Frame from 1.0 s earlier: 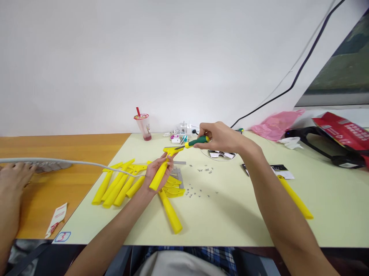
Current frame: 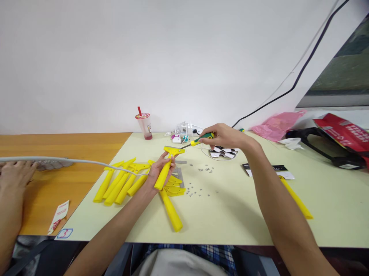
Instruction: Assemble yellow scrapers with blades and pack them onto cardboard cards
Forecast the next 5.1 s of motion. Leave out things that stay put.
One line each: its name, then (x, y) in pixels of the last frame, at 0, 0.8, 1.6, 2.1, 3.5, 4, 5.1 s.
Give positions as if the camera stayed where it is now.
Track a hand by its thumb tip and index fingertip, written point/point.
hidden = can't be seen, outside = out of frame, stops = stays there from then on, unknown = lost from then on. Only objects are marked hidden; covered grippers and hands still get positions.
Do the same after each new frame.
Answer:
green and yellow screwdriver: (199, 140) (199, 141) (183, 141) (185, 138) (189, 136) (186, 141) (205, 154)
yellow scraper: (167, 167) (170, 169) (170, 171) (168, 169) (166, 167) (169, 174) (173, 172)
left hand: (171, 160)/(169, 150) (175, 163)/(172, 152) (176, 164)/(171, 154) (173, 163)/(170, 153) (171, 161)/(168, 150) (174, 163)/(170, 155) (179, 167)/(175, 152)
right hand: (199, 142)/(200, 143) (195, 142)/(198, 142) (181, 144)/(175, 136) (182, 140)/(176, 128) (184, 137)/(185, 134) (183, 142)/(177, 134) (204, 157)/(208, 145)

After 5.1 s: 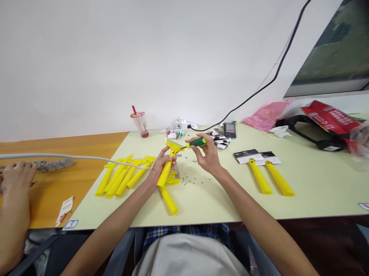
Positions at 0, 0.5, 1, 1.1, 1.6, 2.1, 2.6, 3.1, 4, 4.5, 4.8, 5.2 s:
green and yellow screwdriver: (194, 143) (195, 151) (229, 123) (226, 127) (230, 119) (195, 130) (182, 132) (186, 127) (192, 108) (190, 111) (188, 113) (188, 121)
yellow scraper: (168, 164) (169, 164) (164, 144) (164, 136) (162, 112) (155, 105) (155, 109) (152, 102) (168, 109) (173, 113) (177, 121) (175, 115)
folded cardboard card: hidden hidden hidden hidden (212, 122) (180, 129) (166, 129) (166, 121) (167, 96) (174, 118) (176, 123) (173, 100)
left hand: (173, 158)/(170, 146) (175, 156)/(171, 144) (171, 138)/(166, 127) (172, 128)/(166, 118) (168, 96)/(165, 95) (153, 94)/(149, 92) (156, 99)/(151, 97) (152, 93)/(145, 95) (167, 99)/(165, 100) (171, 116)/(170, 105) (166, 121)/(171, 110) (160, 103)/(170, 96)
right hand: (194, 147)/(197, 135) (189, 155)/(193, 144) (223, 126)/(229, 129) (219, 131)/(226, 131) (223, 126)/(227, 128) (201, 132)/(189, 132) (190, 133)/(178, 133) (194, 128)/(177, 123) (177, 113)/(185, 102) (178, 124)/(170, 119) (190, 119)/(178, 114) (177, 124)/(177, 129)

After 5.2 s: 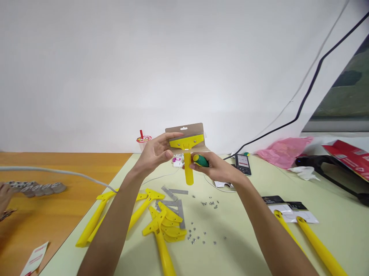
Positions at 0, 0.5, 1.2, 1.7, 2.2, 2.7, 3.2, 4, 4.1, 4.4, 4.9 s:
green and yellow screwdriver: (201, 161) (200, 160) (201, 163) (204, 157) (202, 158) (202, 168) (201, 166) (299, 257) (288, 249) (278, 232) outside
yellow scraper: (187, 156) (186, 167) (181, 160) (196, 162) (189, 152) (186, 163) (187, 162) (289, 242) (285, 244) (280, 242) (282, 252)
folded cardboard card: (186, 139) (181, 139) (179, 161) (181, 140) (186, 144) (171, 140) (173, 153) (268, 212) (265, 211) (267, 209) (261, 213)
left hand: (175, 150)/(184, 135) (180, 138)/(179, 136) (177, 149)/(180, 130) (173, 133)/(179, 132) (189, 162)/(186, 133) (167, 143)/(164, 129) (169, 133)/(176, 133) (286, 204)/(270, 193) (281, 205)/(275, 194) (269, 202)/(275, 199) (142, 231)/(143, 222)
right hand: (189, 164)/(187, 167) (186, 169)/(188, 174) (187, 171)/(196, 168) (189, 164)/(207, 163) (187, 164)/(191, 160) (187, 177)/(189, 173) (191, 175)/(194, 167) (282, 248)/(284, 241) (277, 242)/(283, 235) (268, 229)/(281, 236) outside

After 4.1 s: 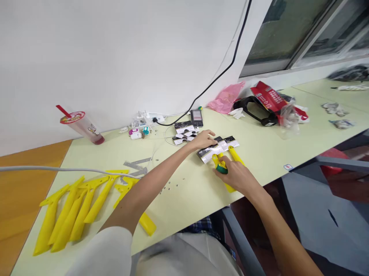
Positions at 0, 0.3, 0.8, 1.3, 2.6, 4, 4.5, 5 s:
green and yellow screwdriver: (222, 169) (217, 161) (218, 218) (203, 238) (127, 173) (151, 148) (143, 155) (138, 161)
yellow scraper: (141, 216) (141, 216) (141, 216) (144, 215) (107, 173) (119, 183) (117, 192) (118, 191)
yellow plastic clamp plate: hidden hidden hidden hidden hidden (132, 149) (126, 165) (121, 167)
left hand: (220, 143)/(217, 137) (210, 145)/(215, 141) (109, 211)/(108, 204) (139, 198)/(124, 197) (105, 158)/(99, 157) (123, 169)/(129, 165) (125, 167)/(131, 172) (124, 166)/(128, 164)
right hand: (216, 168)/(220, 162) (212, 162)/(219, 163) (206, 210)/(207, 207) (186, 244)/(186, 206) (137, 187)/(124, 176) (135, 152)/(148, 144) (126, 165)/(140, 156) (125, 167)/(136, 159)

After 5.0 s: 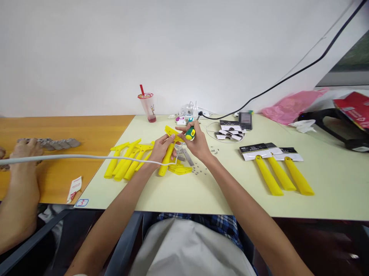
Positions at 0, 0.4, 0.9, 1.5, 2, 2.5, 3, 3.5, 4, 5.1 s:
green and yellow screwdriver: (190, 133) (174, 133) (174, 128) (176, 108) (176, 110) (182, 101) (181, 110) (182, 110) stops
yellow scraper: (168, 152) (156, 142) (158, 141) (165, 148) (164, 146) (171, 135) (174, 144) stops
yellow plastic clamp plate: (174, 134) (155, 125) (158, 127) (170, 133) (168, 130) (174, 117) (176, 126) (177, 126) (175, 124) (177, 126)
grey metal blade: hidden hidden hidden (171, 127) (167, 125) (176, 112) (178, 121) (178, 121) (176, 120) (178, 122)
left hand: (177, 134)/(176, 137) (155, 124)/(158, 129) (157, 125)/(160, 129) (170, 132)/(171, 137) (169, 131)/(169, 135) (178, 118)/(177, 122) (179, 124)/(179, 134) (178, 124)/(179, 132) (174, 121)/(179, 128) (180, 126)/(178, 133)
right hand: (179, 134)/(188, 131) (175, 143)/(173, 132) (172, 140)/(173, 129) (167, 125)/(175, 112) (167, 126)/(174, 113) (178, 113)/(180, 104) (180, 121)/(180, 112) (179, 121)/(182, 110) (177, 121)/(181, 108) (180, 123)/(183, 110)

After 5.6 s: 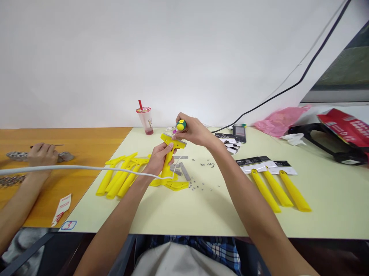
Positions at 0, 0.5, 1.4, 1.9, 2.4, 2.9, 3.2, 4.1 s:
green and yellow screwdriver: (182, 126) (181, 125) (183, 126) (184, 126) (184, 126) (186, 127) (189, 120) (227, 119)
yellow scraper: (169, 156) (169, 156) (171, 158) (172, 158) (174, 156) (175, 157) (176, 147) (198, 142)
yellow plastic clamp plate: (173, 143) (173, 142) (176, 142) (176, 143) (178, 144) (180, 143) (181, 138) (208, 132)
grey metal blade: (174, 138) (174, 137) (176, 137) (177, 138) (180, 140) (181, 139) (184, 134) (211, 129)
left hand: (176, 142)/(175, 147) (177, 142)/(175, 148) (177, 143)/(177, 149) (178, 144)/(178, 149) (181, 145)/(179, 150) (183, 146)/(180, 142) (186, 149)/(172, 131) (196, 151)/(197, 139)
right hand: (176, 137)/(179, 126) (175, 136)/(179, 125) (177, 138)/(181, 126) (181, 138)/(183, 127) (184, 141)/(186, 129) (185, 139)/(187, 128) (184, 137)/(189, 122) (209, 133)/(222, 118)

